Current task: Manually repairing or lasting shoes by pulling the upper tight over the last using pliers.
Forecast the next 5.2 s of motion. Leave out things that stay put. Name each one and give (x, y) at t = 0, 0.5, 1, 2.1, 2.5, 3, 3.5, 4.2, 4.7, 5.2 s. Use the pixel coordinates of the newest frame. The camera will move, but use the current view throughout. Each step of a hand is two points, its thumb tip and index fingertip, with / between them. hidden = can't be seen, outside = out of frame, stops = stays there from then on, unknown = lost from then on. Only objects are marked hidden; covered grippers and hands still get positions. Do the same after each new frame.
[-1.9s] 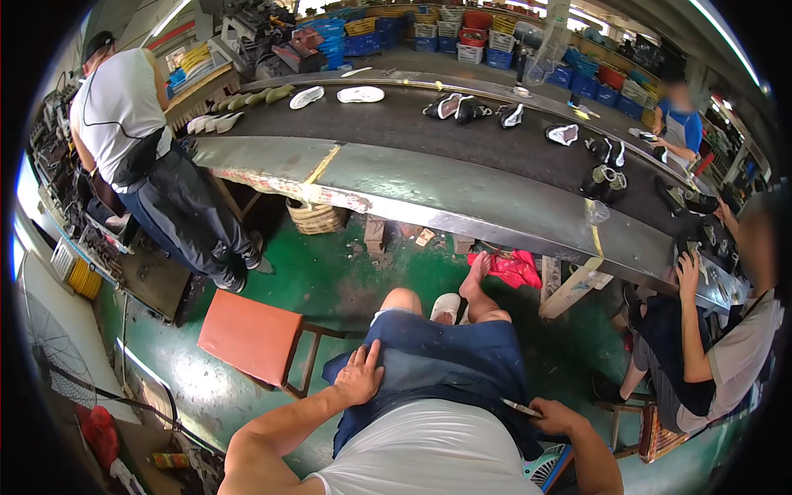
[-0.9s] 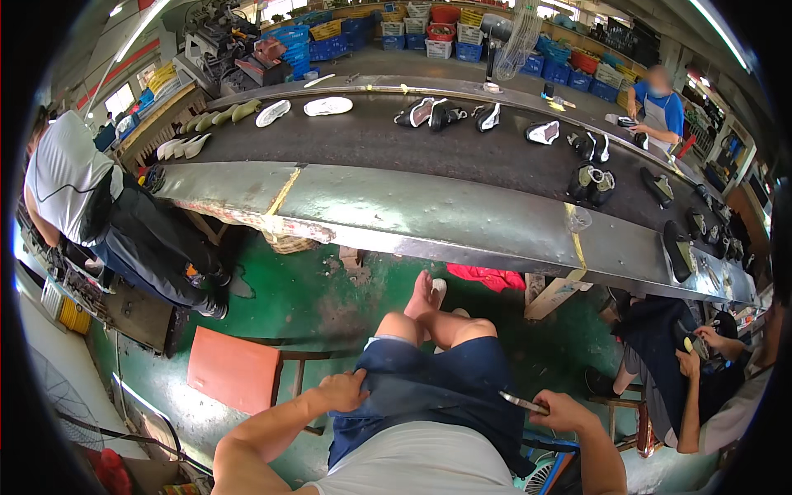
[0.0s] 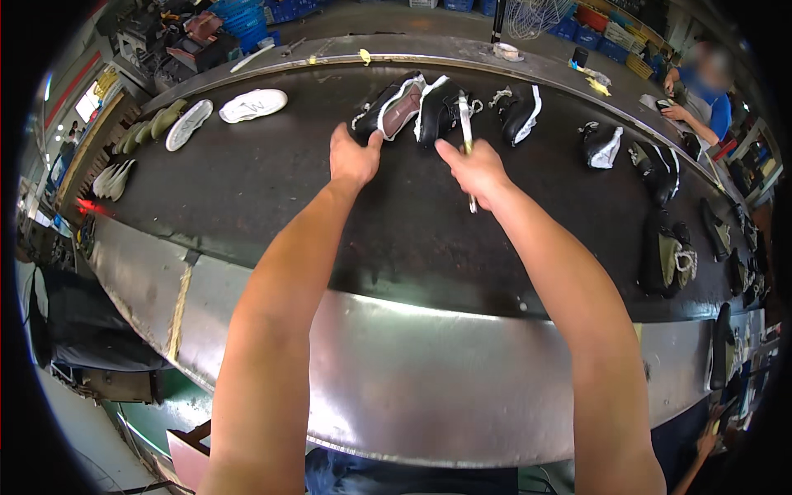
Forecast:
metal lasting pliers: (468, 142) (478, 135) (562, 434) outside outside outside outside (466, 488) outside outside
black and olive shoe on a last: (437, 111) (445, 120) outside outside outside outside outside outside stops
black shoe on a last: (389, 109) (391, 131) (291, 341) (290, 305) stops
left hand: (379, 133)/(340, 123) (384, 149)/(353, 133) (285, 410)/(231, 374) outside/(424, 482) (423, 488)/(426, 468) (424, 493)/(428, 469) outside (414, 488)/(418, 478) outside/(415, 475) outside/(408, 476)
right hand: (440, 148)/(456, 161) (456, 139)/(462, 151) (524, 474)/(525, 441) outside outside outside outside outside/(453, 489) outside outside

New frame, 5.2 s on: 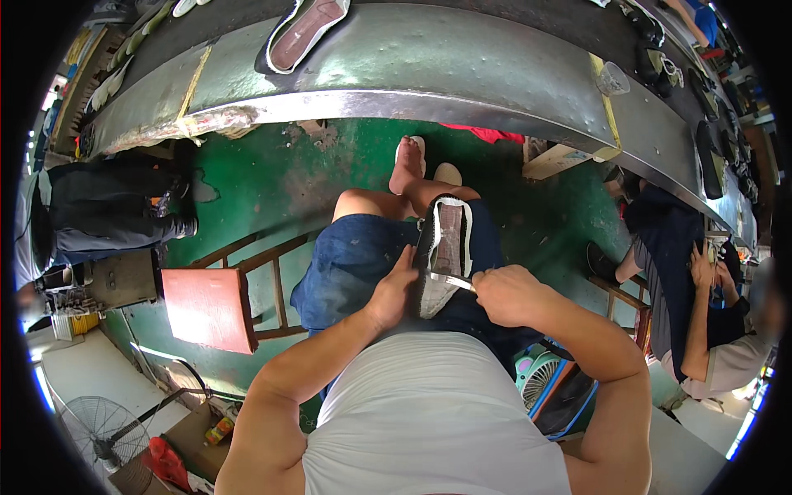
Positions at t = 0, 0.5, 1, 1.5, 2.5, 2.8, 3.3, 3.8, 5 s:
metal lasting pliers: (459, 283) (468, 274) (473, 227) (459, 271) (502, 278) (484, 282) (466, 272) (487, 270) (499, 259)
black and olive shoe on a last: (442, 256) (439, 247) (436, 249) (441, 254) (448, 266) (452, 267) (441, 267) (455, 265) (455, 265)
left hand: (414, 260)/(410, 245) (416, 252)/(410, 236) (436, 263)/(436, 232) (432, 278)/(415, 239) (457, 268)/(450, 220) (436, 267)/(436, 260) (425, 245)/(438, 235) (456, 260)/(445, 224) (456, 260)/(468, 239)
right hand: (486, 301)/(487, 284) (480, 293)/(482, 257) (477, 248)/(488, 246) (464, 282)/(479, 286) (501, 301)/(500, 291) (490, 309)/(491, 291) (469, 293)/(480, 289) (485, 294)/(477, 292) (502, 261)/(490, 275)

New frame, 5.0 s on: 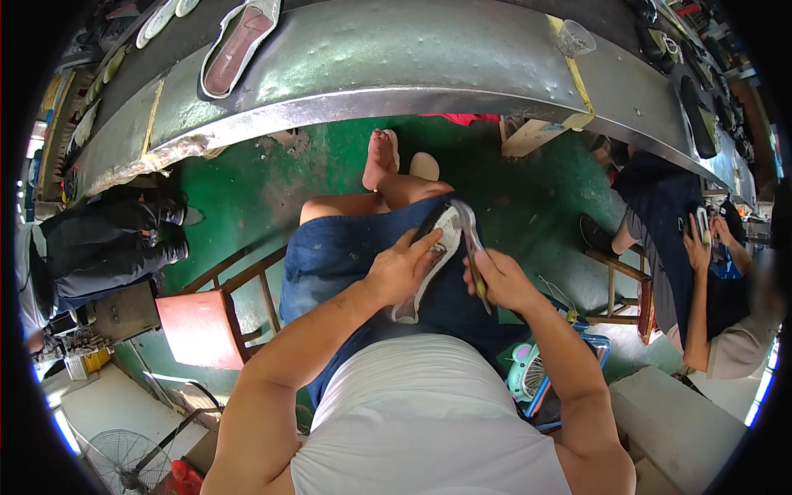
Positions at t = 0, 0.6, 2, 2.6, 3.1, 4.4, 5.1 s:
metal lasting pliers: (474, 251) (456, 236) (433, 301) (439, 288) (470, 253) (495, 57) (492, 53)
black and olive shoe on a last: (427, 262) (423, 263) (417, 264) (426, 261) (427, 260) outside outside
left hand: (428, 257)/(438, 233) (425, 257)/(406, 221) (429, 259)/(426, 235) (414, 301)/(396, 243) (409, 280)/(394, 230) outside outside/(251, 7)
right hand: (475, 253)/(467, 268) (459, 242)/(464, 266) (448, 318)/(458, 304) (447, 300)/(456, 293) (469, 245)/(466, 263) (497, 72)/(512, 54) (499, 67)/(513, 52)

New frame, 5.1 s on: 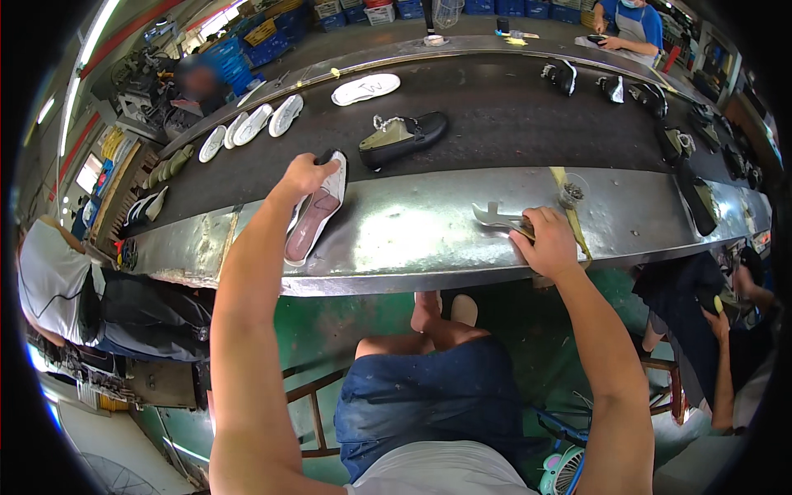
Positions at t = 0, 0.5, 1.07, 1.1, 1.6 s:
metal lasting pliers: (510, 222) (513, 224) (510, 212) (510, 214) (471, 406)
black shoe on a last: (314, 208) (402, 359) (448, 404) (449, 402) (437, 393)
left hand: (338, 163)/(316, 168) (348, 364)/(342, 338) (476, 401)/(468, 357) (483, 391)/(471, 351) (431, 377)/(428, 342)
right hand: (516, 234)/(526, 217) (518, 236)/(529, 216) (517, 228)/(529, 209) (518, 230)/(530, 211) (468, 426)/(466, 418)

